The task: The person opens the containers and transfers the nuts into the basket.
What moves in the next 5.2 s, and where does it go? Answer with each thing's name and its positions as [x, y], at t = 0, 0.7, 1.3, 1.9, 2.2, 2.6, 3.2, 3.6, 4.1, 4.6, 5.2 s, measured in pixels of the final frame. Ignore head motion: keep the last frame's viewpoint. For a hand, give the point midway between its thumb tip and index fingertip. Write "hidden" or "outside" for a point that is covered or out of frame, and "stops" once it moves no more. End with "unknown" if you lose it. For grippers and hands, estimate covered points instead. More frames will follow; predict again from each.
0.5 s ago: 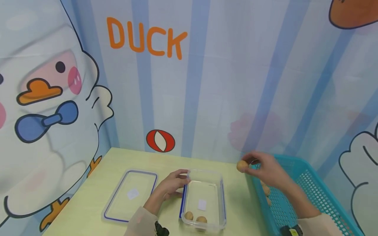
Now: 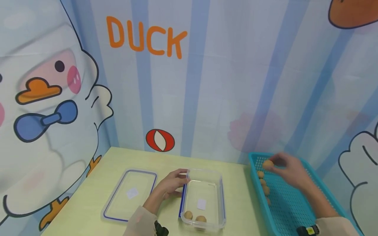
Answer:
large walnut: [268, 165] [272, 175] [305, 206] stops
small walnut: [188, 215] [188, 215] [188, 215] [188, 215] [188, 215] [188, 215] [188, 214] [195, 205] [227, 177] [265, 169] [276, 171]
right hand: [260, 160] [264, 169] [263, 166] [226, 162] [205, 177] [191, 192] [186, 206] [192, 198] [222, 175] [256, 165] [267, 166]

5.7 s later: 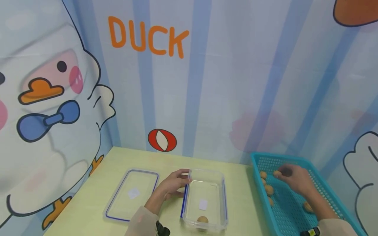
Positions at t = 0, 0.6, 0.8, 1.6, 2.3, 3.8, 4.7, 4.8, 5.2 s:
small walnut: [278, 174] [291, 183] [291, 183] [291, 183] [291, 183] [291, 183] hidden hidden hidden
round walnut: [203, 222] [203, 222] [203, 222] [203, 222] [202, 218] [276, 180] [280, 194] stops
right hand: [269, 169] [266, 161] [255, 155] [202, 197] [201, 212] [267, 173] [272, 186] stops

